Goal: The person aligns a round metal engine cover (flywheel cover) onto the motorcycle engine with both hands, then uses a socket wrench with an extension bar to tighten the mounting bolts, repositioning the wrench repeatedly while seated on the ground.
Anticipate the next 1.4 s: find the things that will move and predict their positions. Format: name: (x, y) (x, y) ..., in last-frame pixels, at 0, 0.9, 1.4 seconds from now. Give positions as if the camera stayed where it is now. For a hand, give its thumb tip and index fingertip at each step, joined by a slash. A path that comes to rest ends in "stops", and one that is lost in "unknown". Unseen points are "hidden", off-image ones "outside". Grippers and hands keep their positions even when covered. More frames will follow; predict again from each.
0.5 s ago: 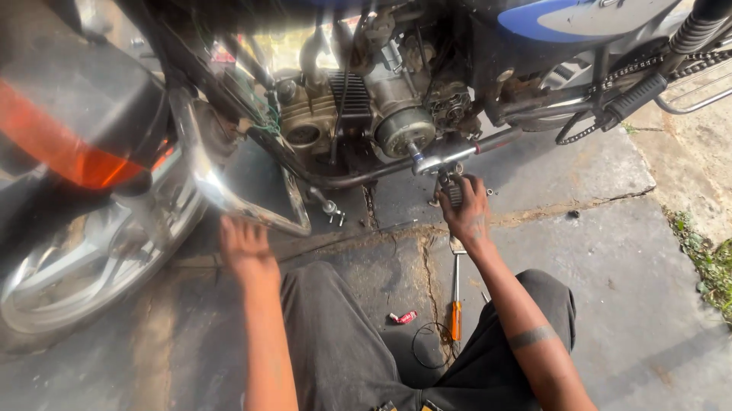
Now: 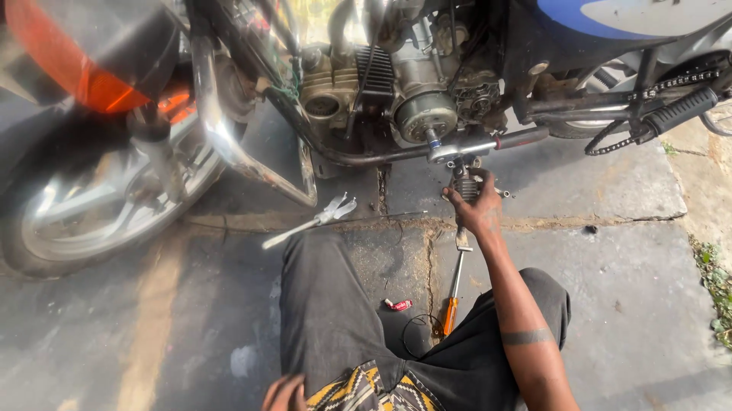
left hand: (302, 376)/(303, 367) (321, 392)/(315, 381) (334, 388)/(330, 387)
right hand: (445, 189)/(474, 170) (437, 191)/(462, 173) (439, 190)/(460, 175)

